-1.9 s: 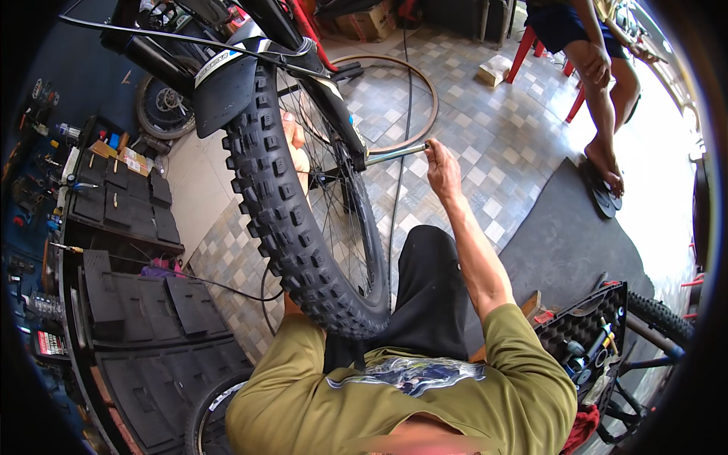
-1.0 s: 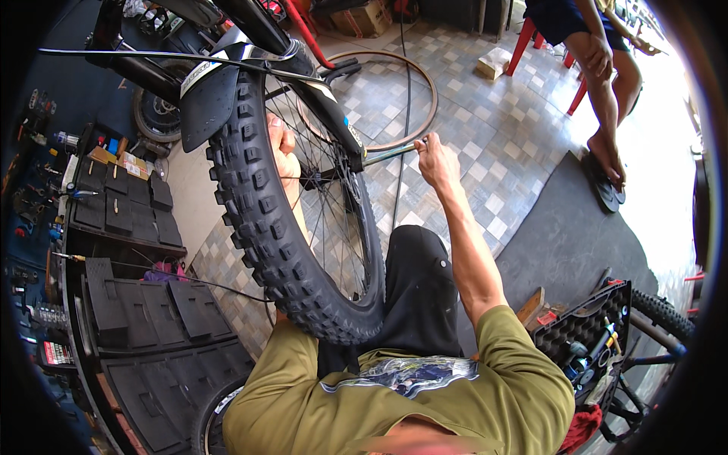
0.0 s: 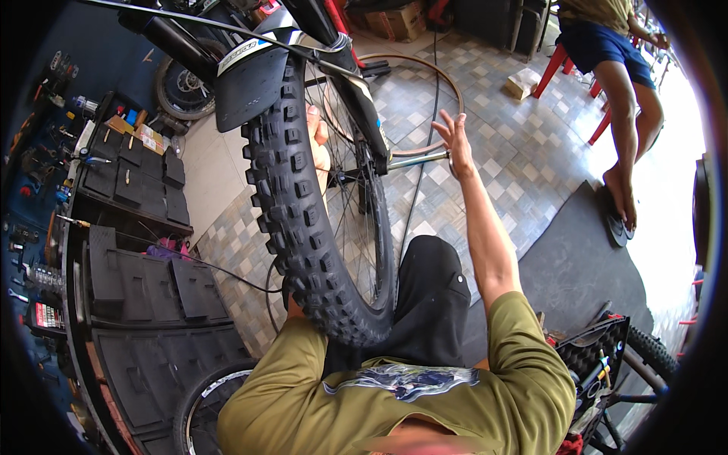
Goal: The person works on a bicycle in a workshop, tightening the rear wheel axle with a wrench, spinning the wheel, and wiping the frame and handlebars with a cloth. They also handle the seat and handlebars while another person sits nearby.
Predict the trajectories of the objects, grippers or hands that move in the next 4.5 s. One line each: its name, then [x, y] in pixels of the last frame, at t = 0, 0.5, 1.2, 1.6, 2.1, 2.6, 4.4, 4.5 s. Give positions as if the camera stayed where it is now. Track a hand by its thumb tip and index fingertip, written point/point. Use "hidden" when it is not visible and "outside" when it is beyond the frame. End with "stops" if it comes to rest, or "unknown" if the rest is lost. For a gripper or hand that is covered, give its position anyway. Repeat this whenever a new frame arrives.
knobby black bicycle wheel: [316, 207] [313, 210] [323, 206] [344, 211] [336, 214] [327, 212] [312, 207] [309, 206]
bicycle with black suspension fork and mudguard: [275, 45] [271, 44] [276, 43] [297, 44] [288, 44] [280, 40] [264, 45] [260, 43]
left hand: [303, 105]/[299, 105] [300, 106]/[295, 108] [311, 97]/[305, 101] [297, 134]/[292, 138] [310, 164]/[319, 172] [314, 154]/[324, 156] [335, 190]/[338, 187] [336, 188]/[339, 185]
right hand: [469, 116]/[444, 114] [447, 114]/[429, 114] [460, 112]/[448, 120] [434, 130]/[432, 141] [517, 111]/[494, 104] [478, 110]/[452, 105] [432, 150]/[419, 162] [431, 149]/[419, 162]

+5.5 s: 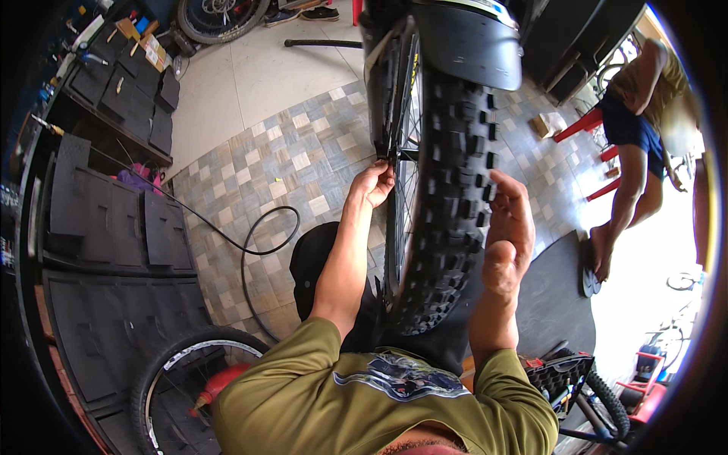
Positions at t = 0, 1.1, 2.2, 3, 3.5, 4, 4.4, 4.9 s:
knobby black bicycle wheel: [441, 188] [448, 185] [424, 192] [340, 175] [323, 168] [324, 166] [328, 170] [375, 180]
metal thru-axle with lever: hidden hidden hidden [470, 165] [470, 165] [470, 165] [461, 162] [454, 154]
bicycle with black suspension fork and mudguard: [455, 17] [465, 14] [440, 12] outside outside outside outside [393, 2]
left hand: [383, 161]/[382, 161] [382, 161]/[383, 158] [367, 140]/[374, 151] [363, 136]/[358, 141] [353, 138]/[351, 140] [355, 139]/[349, 137] [333, 142]/[329, 139] [375, 117]/[373, 99]
right hand: [496, 261]/[484, 167] [454, 287]/[450, 215] [544, 162]/[511, 145] [521, 128]/[492, 109] [491, 131]/[466, 118] [496, 136]/[477, 126] [419, 155]/[420, 171] [440, 152]/[439, 144]

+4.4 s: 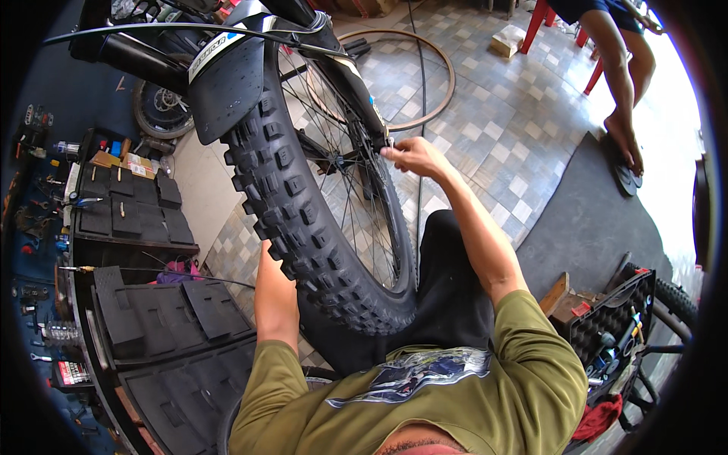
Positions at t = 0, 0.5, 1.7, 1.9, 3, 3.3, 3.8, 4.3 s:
knobby black bicycle wheel: [318, 196] [347, 191] [432, 143] [418, 144] [426, 146] [424, 145] [423, 160] [417, 177]
metal thru-axle with lever: [388, 146] [391, 137] [419, 134] [406, 132] [405, 145] [401, 135] hidden hidden
bicycle with black suspension fork and mudguard: [233, 40] [275, 32] outside outside outside outside [352, 2] [340, 13]
left hand: [309, 170]/[309, 167] [319, 137]/[312, 122] [345, 161]/[347, 163] [339, 161]/[341, 167] [334, 157]/[347, 171] [334, 157]/[346, 170] [329, 161]/[340, 171] [332, 161]/[338, 166]
right hand: [381, 147]/[395, 159] [406, 133]/[402, 126] [432, 121]/[433, 122] [426, 120]/[426, 120] [430, 126]/[431, 123] [430, 124]/[433, 123] [422, 123]/[428, 127] [419, 123]/[418, 139]

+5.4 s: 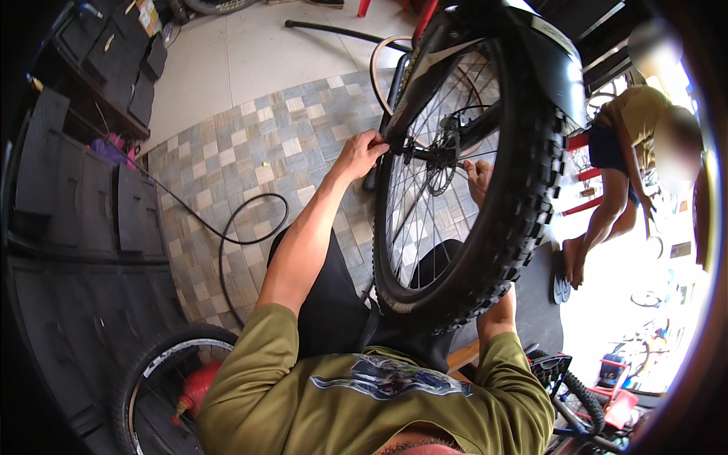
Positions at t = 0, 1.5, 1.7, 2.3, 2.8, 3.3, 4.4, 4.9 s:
knobby black bicycle wheel: [469, 182] [473, 169] [478, 175] [484, 183] [479, 181] [482, 182] [479, 180] [470, 179]
metal thru-axle with lever: [464, 165] [479, 181] [480, 176] [476, 171] [471, 162] stops
bicycle with black suspension fork and mudguard: [523, 28] [553, 14] [564, 16] [553, 39] [547, 33] [550, 36] [551, 37] [539, 32]
left hand: [387, 146]/[382, 148] [398, 141]/[394, 145] [400, 143]/[393, 146] [394, 142]/[389, 150] [393, 142]/[388, 151] [393, 138]/[389, 150] [390, 147]/[385, 143] [446, 92]/[435, 60]
right hand: [463, 164]/[474, 177] [484, 160]/[483, 172] [481, 162]/[478, 172] [473, 161]/[476, 182] [469, 155]/[478, 173] [478, 157]/[471, 172] [474, 157]/[470, 176] [469, 164]/[471, 179]

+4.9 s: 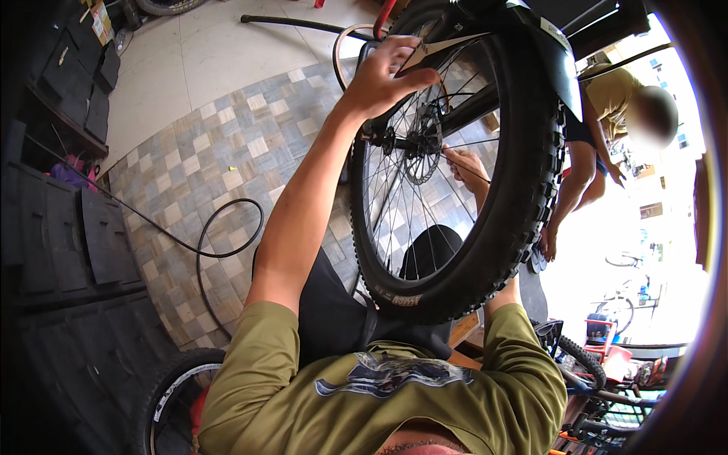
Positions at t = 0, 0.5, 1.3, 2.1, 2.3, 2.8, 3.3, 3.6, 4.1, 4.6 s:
knobby black bicycle wheel: [457, 165] [455, 162] [460, 167] [463, 165] [456, 160] [439, 187] [371, 158] [355, 152] [351, 160] [348, 168]
metal thru-axle with lever: [444, 150] [439, 150] [436, 156] [439, 149] [432, 146] [425, 147] [419, 148] [417, 147] [411, 148] [409, 148]
bicycle with black suspension fork and mudguard: [523, 23] [514, 19] [511, 27] [521, 27] [510, 21] [467, 39] outside outside outside outside
left hand: [432, 80]/[412, 47] [452, 73]/[434, 63] [446, 70]/[434, 61] [451, 73]/[434, 63] [447, 73]/[431, 62] [425, 65]/[417, 57] [332, 114]/[325, 105] [313, 130]/[305, 122] [304, 140]/[297, 131] [298, 142]/[291, 134]
right hand: [441, 147]/[445, 162] [441, 146]/[439, 159] [435, 160]/[440, 156] [437, 157]/[438, 146] [433, 155]/[435, 145] [427, 146]/[422, 141] [418, 158]/[421, 143] [416, 152]/[419, 141] [410, 154]/[409, 147] [412, 152]/[408, 148]

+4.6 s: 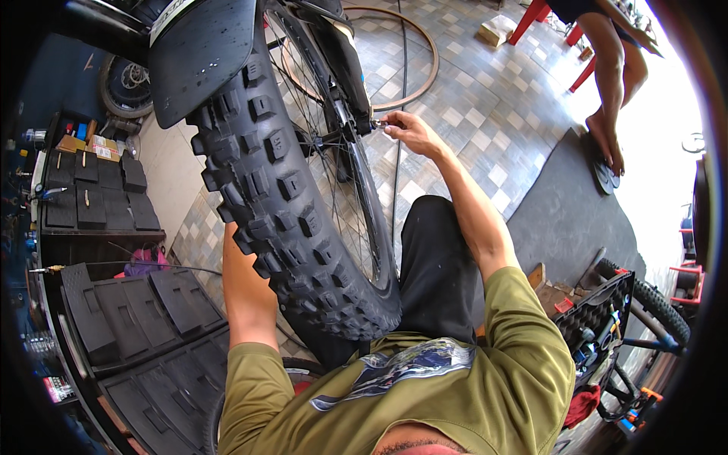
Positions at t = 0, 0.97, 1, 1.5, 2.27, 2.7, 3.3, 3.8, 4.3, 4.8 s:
knobby black bicycle wheel: [293, 191] [310, 196] [312, 197] [341, 187] [401, 148] [401, 147] [359, 177] [371, 173] [373, 170] [364, 171]
metal thru-axle with lever: [379, 124] [385, 124] [385, 122] [389, 117] hidden hidden [398, 117] hidden hidden hidden
bicycle with black suspension fork and mudguard: [199, 17] [225, 33] [227, 32] [275, 25] outside outside [292, 7] [302, 2] outside [288, 1]
left hand: [233, 200]/[231, 192] [248, 144]/[248, 136] [248, 140]/[249, 133] [264, 93]/[266, 87] [304, 139]/[313, 150] [304, 142]/[313, 149] [296, 141]/[304, 157] [301, 149]/[302, 154] [300, 155]/[299, 156] [302, 158]/[301, 158]
right hand: [383, 128]/[380, 123] [393, 114]/[399, 122] [391, 114]/[399, 121] [398, 108]/[404, 112] [405, 109]/[407, 122] [404, 116]/[399, 116] [392, 115]/[389, 122] [393, 115]/[390, 123] [385, 112]/[383, 119] [390, 116]/[391, 127]

